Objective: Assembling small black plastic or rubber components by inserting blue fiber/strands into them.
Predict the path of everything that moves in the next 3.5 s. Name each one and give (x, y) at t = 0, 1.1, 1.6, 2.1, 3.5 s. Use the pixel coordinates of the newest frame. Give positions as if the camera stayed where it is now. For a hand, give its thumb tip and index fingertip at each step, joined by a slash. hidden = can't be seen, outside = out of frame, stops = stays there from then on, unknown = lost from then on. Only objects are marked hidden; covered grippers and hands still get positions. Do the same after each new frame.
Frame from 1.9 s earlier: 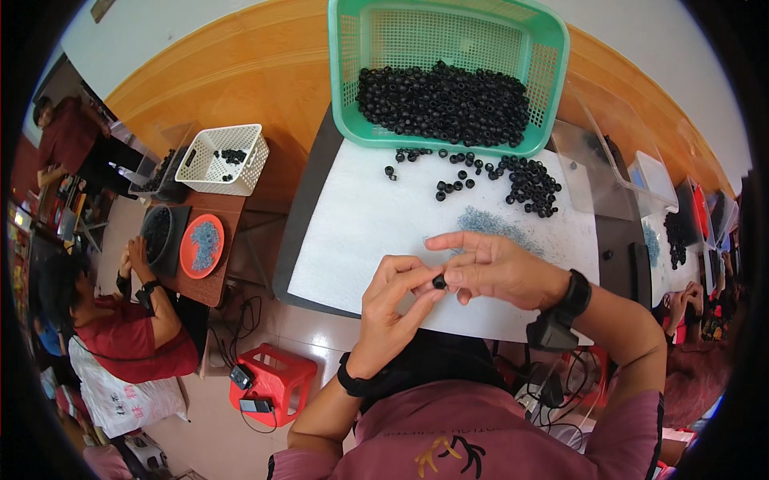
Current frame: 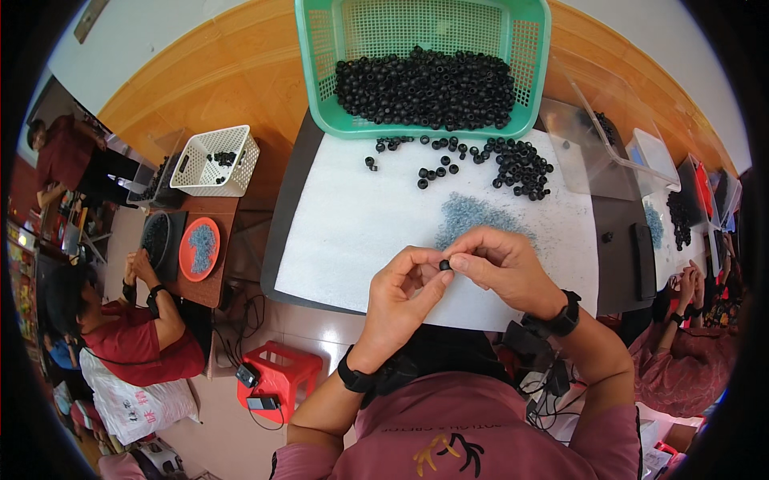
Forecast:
black round bead: (445, 265) (445, 261) (432, 254) (414, 247) (449, 265)
small black plug: (374, 168) (374, 168) (374, 168) (374, 168) (458, 265)
left hand: (447, 277)/(443, 258) (446, 273)/(446, 255) (432, 262)/(435, 250) (412, 256)/(413, 242) (447, 276)/(449, 259)
right hand: (459, 263)/(450, 258) (461, 263)/(457, 253) (458, 265)/(447, 253) (391, 170)/(399, 175) (465, 267)/(460, 259)

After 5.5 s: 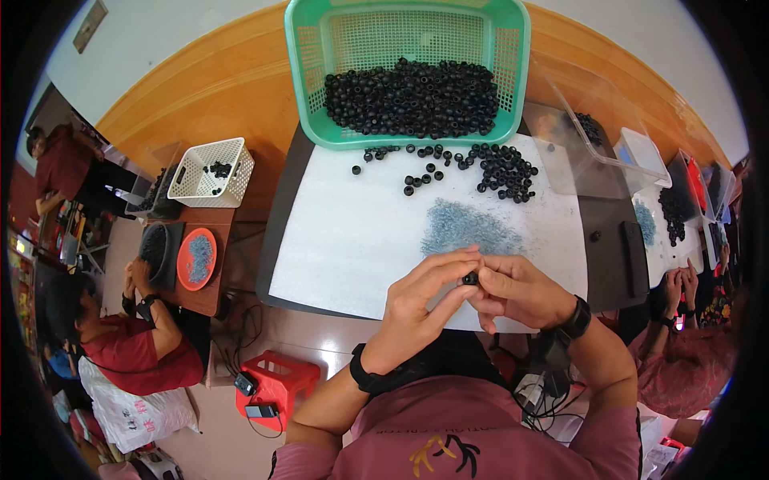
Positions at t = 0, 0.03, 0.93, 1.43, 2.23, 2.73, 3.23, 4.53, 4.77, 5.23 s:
left hand: (469, 289)/(480, 264) (469, 289)/(479, 264) (464, 295)/(474, 272) (477, 295)/(488, 271) (367, 189)/(368, 171) (386, 189)/(394, 168) (403, 186)/(409, 163) (463, 181)/(468, 157) (479, 178)/(484, 163) (455, 184)/(447, 176)
right hand: (484, 267)/(471, 290) (484, 268)/(471, 291) (481, 279)/(468, 287) (488, 279)/(470, 285) (508, 168)/(500, 159) (451, 164)/(429, 149) (447, 163)/(423, 151) (496, 170)/(478, 160) (502, 168)/(493, 159) (473, 195)/(467, 180)

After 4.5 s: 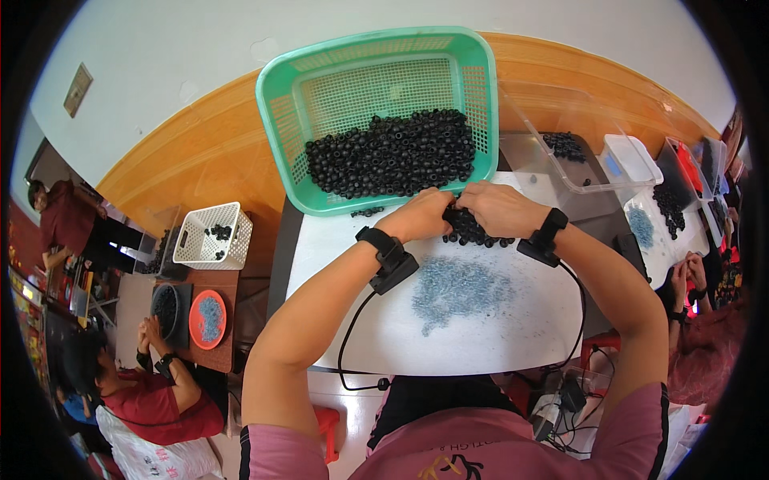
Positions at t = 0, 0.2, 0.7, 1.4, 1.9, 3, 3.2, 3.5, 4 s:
left hand: (448, 230)/(451, 205) (464, 225)/(468, 208) (440, 234)/(433, 227) (373, 237)/(365, 220) (372, 233)/(371, 217) (330, 170)/(321, 139) (335, 177)/(323, 148) (347, 186)/(333, 160) (332, 178)/(322, 153)
right hand: (479, 214)/(461, 207) (484, 213)/(475, 204) (459, 244)/(451, 229) (455, 221)/(445, 214) (423, 224)/(401, 214) stops

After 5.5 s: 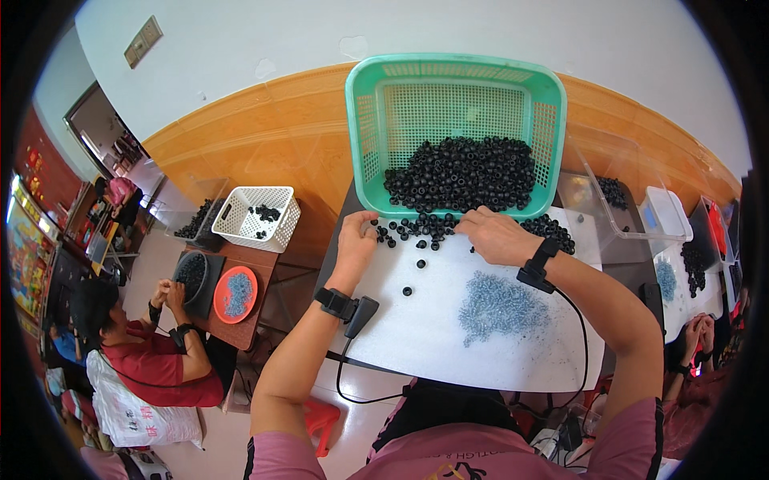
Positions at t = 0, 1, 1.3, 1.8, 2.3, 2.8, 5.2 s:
left hand: (369, 228)/(373, 216) (398, 189)/(398, 169) (397, 199)/(403, 184) (405, 200)/(412, 181) (405, 198)/(412, 185) (377, 216)/(381, 204) (387, 262)/(389, 242)

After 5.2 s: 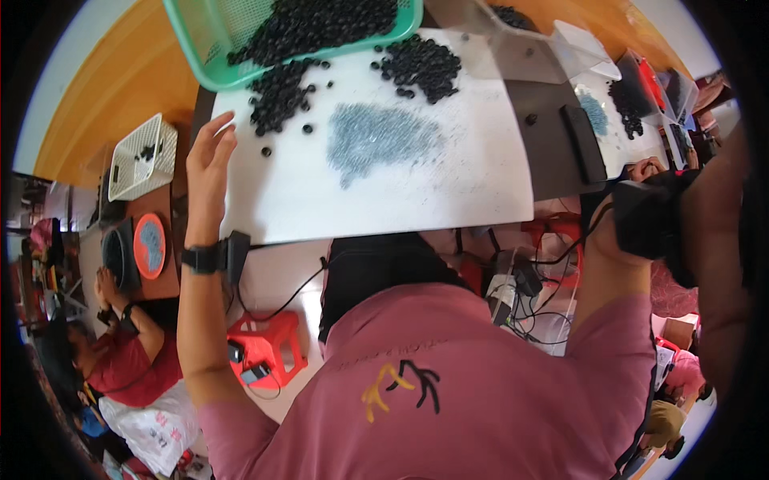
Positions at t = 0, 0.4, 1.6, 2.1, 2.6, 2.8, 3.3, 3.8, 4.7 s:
black round bead: (308, 128) (308, 128) (355, 163) (374, 199) (333, 244) (333, 235) (338, 224) (344, 220) (347, 214)
left hand: (233, 130)/(234, 111) (236, 139)/(235, 124) (313, 189)/(302, 158) (344, 213)/(335, 192) (312, 255)/(304, 238) (312, 248)/(305, 231) (319, 235)/(313, 216) (324, 230)/(318, 213) (327, 224)/(321, 206)

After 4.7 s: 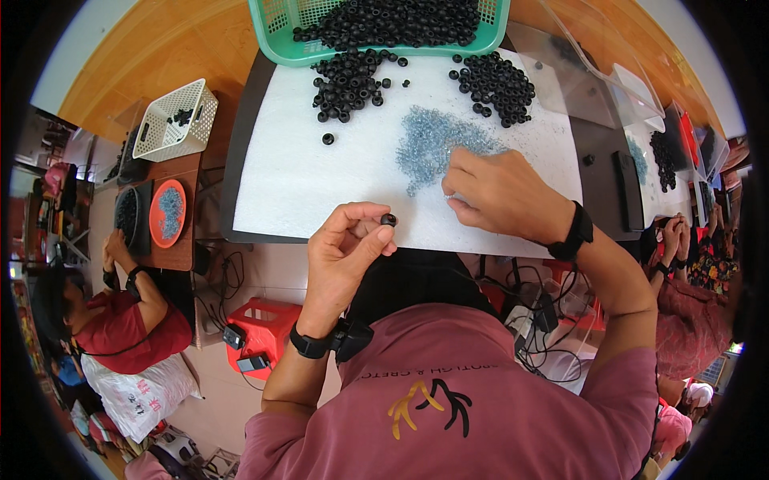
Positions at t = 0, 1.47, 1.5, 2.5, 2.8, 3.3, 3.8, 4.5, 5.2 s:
black round bead: (388, 221) (417, 200) (412, 196) (412, 188) (435, 191) (446, 192) (443, 193) (446, 198) (462, 216)
small black plug: (406, 83) (406, 83) (406, 83) (437, 132) (456, 167) (462, 186) (452, 192) hidden hidden
left hand: (389, 231)/(385, 210) (414, 212)/(416, 193) (411, 209)/(412, 190) (407, 199)/(408, 178) (430, 201)/(432, 179) (441, 203)/(444, 183) (441, 203)/(442, 185) (447, 215)/(447, 194) (454, 227)/(475, 207)
right hand: (461, 200)/(462, 190) (437, 163)/(441, 167) (436, 142)/(440, 145) (446, 138)/(431, 132) (467, 168)/(447, 166) (469, 188)/(462, 178) (463, 198)/(461, 187) (465, 196)/(463, 192) (470, 214)/(451, 220)

